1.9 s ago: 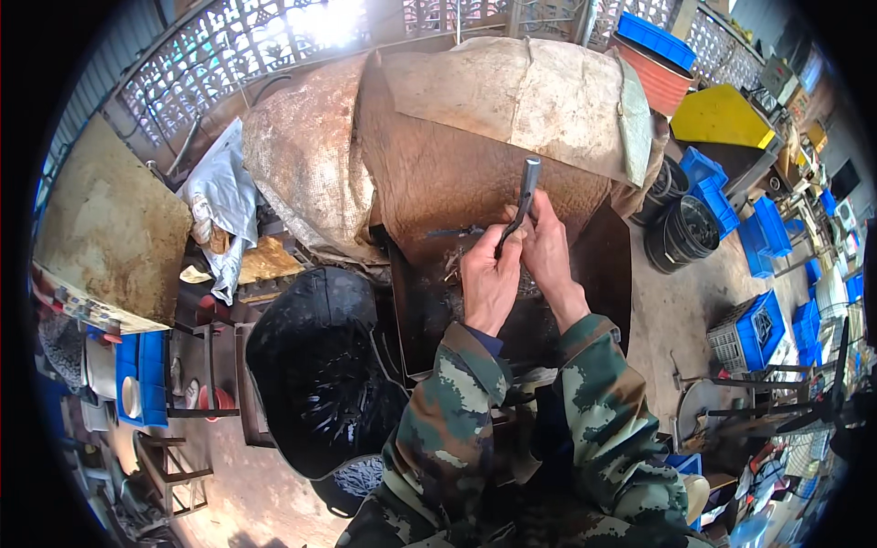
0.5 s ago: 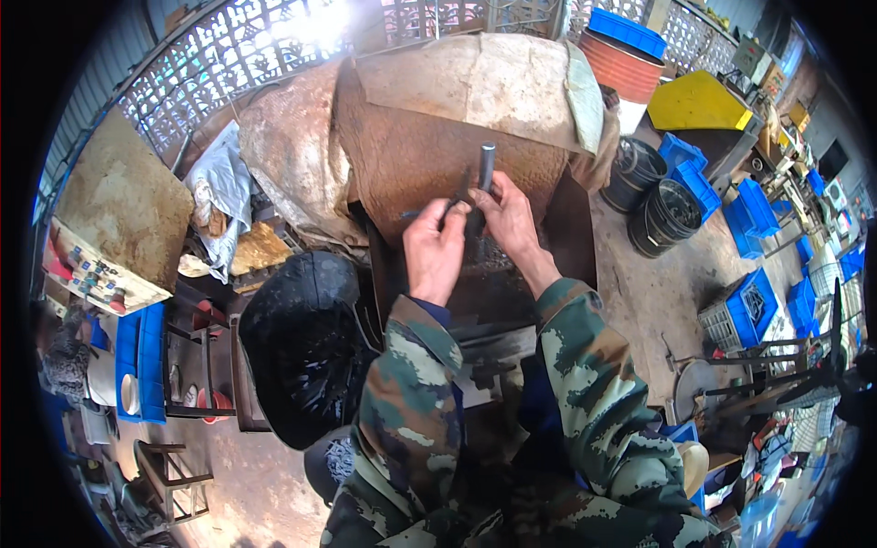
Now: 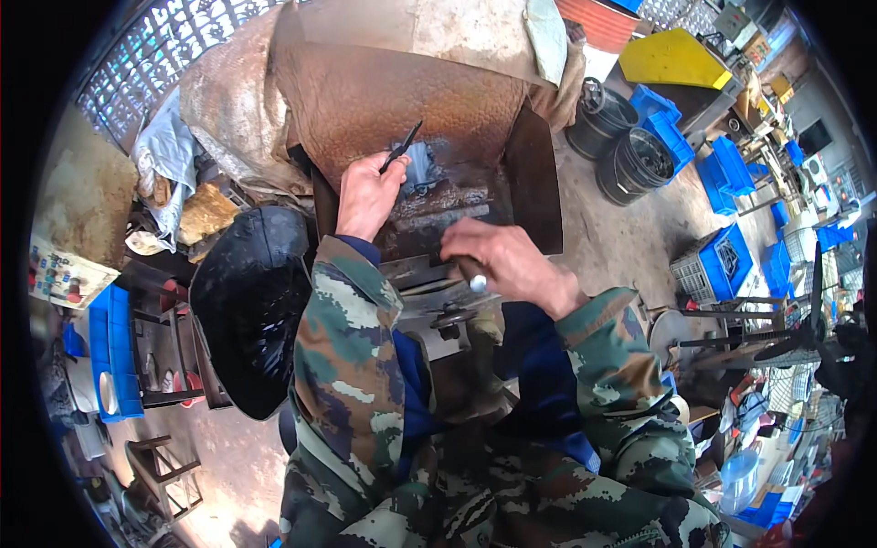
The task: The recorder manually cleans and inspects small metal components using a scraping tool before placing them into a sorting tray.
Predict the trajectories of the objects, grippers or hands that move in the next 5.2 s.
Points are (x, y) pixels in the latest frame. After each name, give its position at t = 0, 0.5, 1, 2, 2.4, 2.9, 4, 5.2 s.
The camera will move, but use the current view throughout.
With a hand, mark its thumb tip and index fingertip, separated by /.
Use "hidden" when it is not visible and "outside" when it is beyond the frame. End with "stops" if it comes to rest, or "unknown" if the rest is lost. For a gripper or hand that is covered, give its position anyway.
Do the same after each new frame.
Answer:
steel clamp lever handle: (470, 271) (472, 308) (472, 308) (472, 308) (472, 308) (472, 308) (480, 314) (455, 70)
dark metal plier half: (400, 148) (407, 198) (427, 157) (419, 201) (422, 201) (426, 203) (424, 198) hidden
dark metal plier half: hidden (453, 204) (461, 160) (474, 184) (482, 183) (500, 186) (511, 278) (468, 77)
left hand: (404, 159)/(400, 166) (397, 210)/(396, 215) (433, 167)/(440, 174) (400, 209)/(410, 203) (401, 210)/(414, 203) (409, 198)/(409, 193) (398, 188)/(393, 190) (448, 144)/(445, 147)
right hand: (461, 271)/(453, 250) (485, 234)/(470, 224) (473, 177)/(466, 167) (487, 167)/(475, 163) (493, 169)/(480, 165) (497, 168)/(492, 166) (493, 305)/(462, 291) (446, 85)/(447, 82)

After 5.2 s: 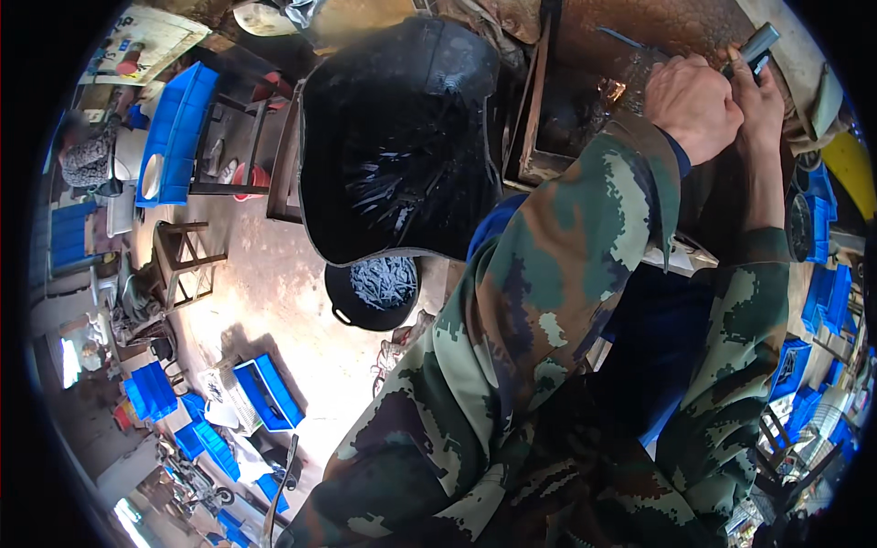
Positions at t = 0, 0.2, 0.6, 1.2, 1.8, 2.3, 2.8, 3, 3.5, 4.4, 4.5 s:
steel clamp lever handle: (752, 48) (756, 51) (742, 70) hidden hidden hidden hidden hidden hidden hidden hidden
dark metal plier half: hidden hidden hidden hidden hidden hidden (377, 136) (347, 113) (375, 151) (408, 176) (411, 172)
left hand: (728, 109)/(719, 107) (732, 112)/(724, 107) (466, 74)/(461, 75) (376, 180)/(372, 161) (386, 176)/(388, 152) (385, 173)/(389, 155) (378, 143)/(382, 131) (352, 119)/(353, 109) (373, 129)/(382, 128) (415, 165)/(430, 164) (414, 175)/(430, 175)

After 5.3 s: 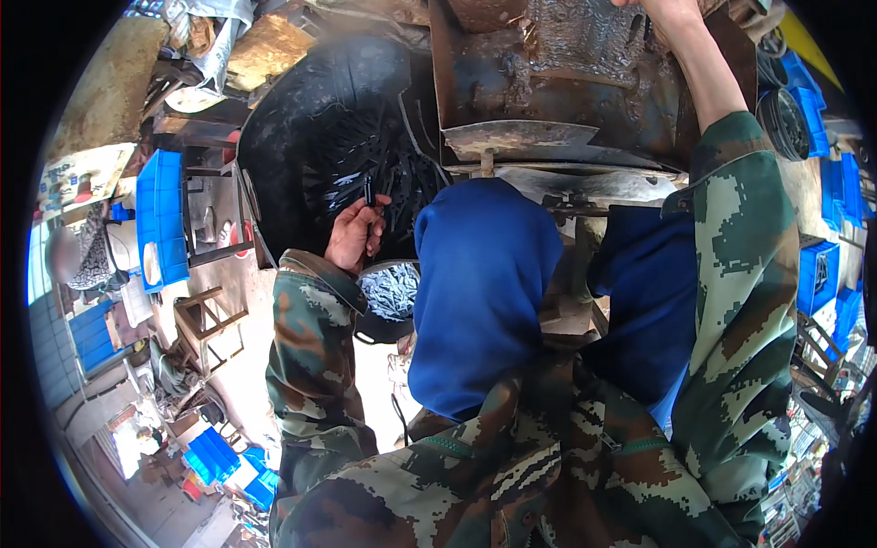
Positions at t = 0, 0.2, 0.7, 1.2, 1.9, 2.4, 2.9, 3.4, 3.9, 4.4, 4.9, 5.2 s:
dark metal plier half: (369, 196) (372, 197) (377, 200) (370, 195) (370, 190) (371, 157) (408, 110) (472, 56) (521, 17) outside hidden hidden
dark metal plier half: hidden hidden (385, 194) (385, 193) (386, 188) (385, 153) (429, 102) (495, 54) (547, 18) (608, 2) hidden hidden
left hand: (373, 204)/(385, 202) (375, 206)/(387, 204) (378, 209)/(393, 212) (371, 205)/(386, 207) (373, 200)/(388, 208) (377, 164)/(392, 171) (422, 120)/(438, 128) (480, 74)/(497, 90) (529, 40)/(546, 60) (605, 13)/(613, 41) outside outside

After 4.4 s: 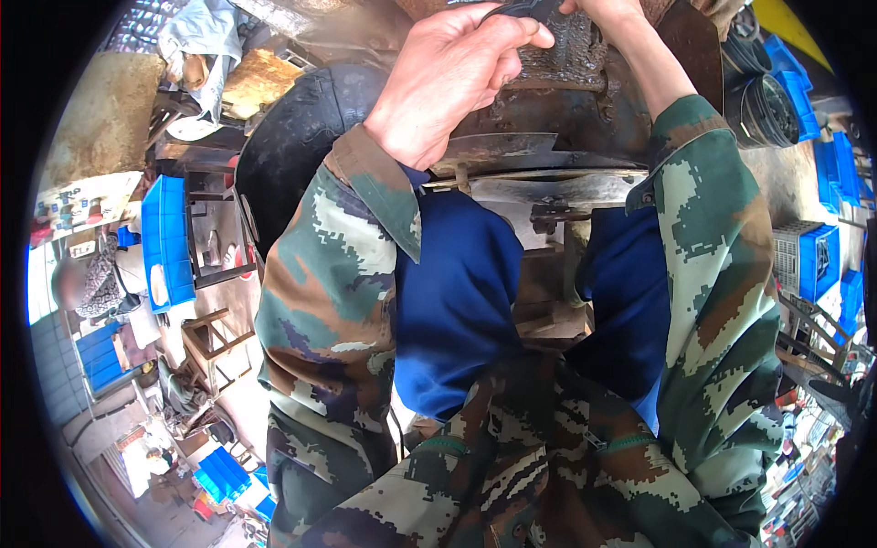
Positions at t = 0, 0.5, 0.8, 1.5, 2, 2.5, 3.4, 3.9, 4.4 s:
left hand: (535, 21)/(551, 46) outside outside (574, 4)/(579, 18) (568, 3)/(567, 18) (559, 3)/(570, 17) (562, 7)/(572, 22) (573, 12)/(578, 29) (578, 14)/(581, 32)

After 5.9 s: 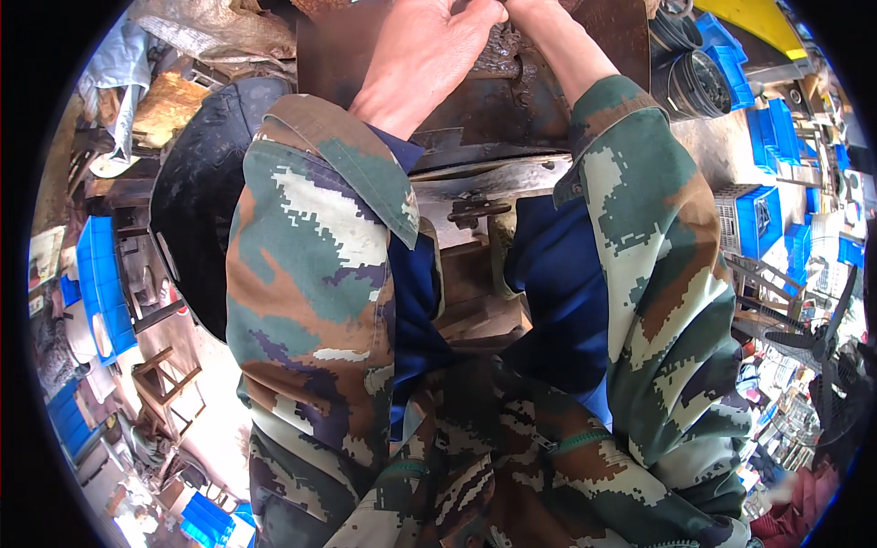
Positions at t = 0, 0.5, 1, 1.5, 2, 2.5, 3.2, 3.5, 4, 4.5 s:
steel clamp lever handle: hidden hidden hidden (553, 25) (532, 239) (536, 225) stops
dark metal plier half: hidden hidden hidden hidden hidden hidden (505, 49) (529, 43) (545, 32) outside
dark metal plier half: hidden hidden hidden hidden hidden (543, 26) (552, 26) (579, 25) (599, 15) outside
dark metal plier half: hidden hidden outside outside (426, 53) (419, 17) (405, 26) (423, 52) (421, 58) outside
dark metal plier half: hidden hidden hidden outside (452, 45) (441, 9) (424, 23) (447, 55) (451, 62) hidden
left hand: (496, 12)/(500, 27) (497, 11)/(495, 23) outside/(483, 14) outside/(445, 6) (429, 69)/(421, 67) (439, 32)/(443, 42) (406, 39)/(418, 45) (421, 67)/(430, 69) (416, 69)/(428, 63) outside
right hand: outside outside outside (485, 71)/(484, 56) (521, 186)/(485, 177) (516, 35)/(507, 31) (523, 14)/(504, 23) (546, 14)/(527, 21) (568, 6)/(541, 10) outside

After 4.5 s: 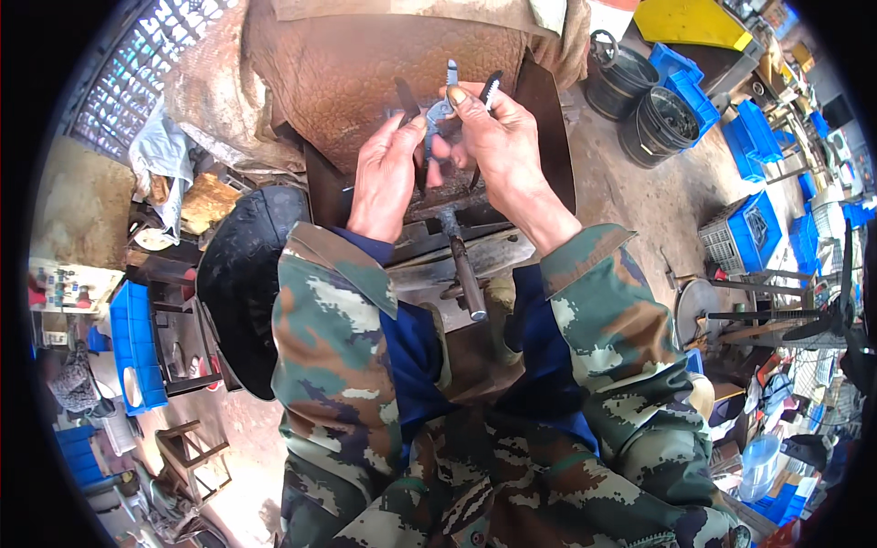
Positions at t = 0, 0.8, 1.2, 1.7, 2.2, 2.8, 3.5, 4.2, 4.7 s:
dark metal plier half: (438, 115) (371, 84) outside hidden hidden outside (642, 3) (671, 33) (621, 22)
dark metal plier half: (488, 96) (416, 123) (507, 41) outside outside (646, 30) (635, 60) (649, 78) (618, 80)
dark metal plier half: (408, 110) (331, 102) (351, 0) hidden outside outside outside (551, 12) (482, 24)
left hand: (420, 119)/(438, 118) (374, 105)/(373, 126) (410, 21)/(455, 24) unknown
right hand: (454, 94)/(446, 97) (435, 145)/(425, 120) (541, 95)/(508, 63) (760, 86)/(672, 2) (698, 86)/(650, 23) (668, 104)/(632, 58) (655, 122)/(627, 81) (661, 133)/(633, 85) (634, 134)/(609, 93)

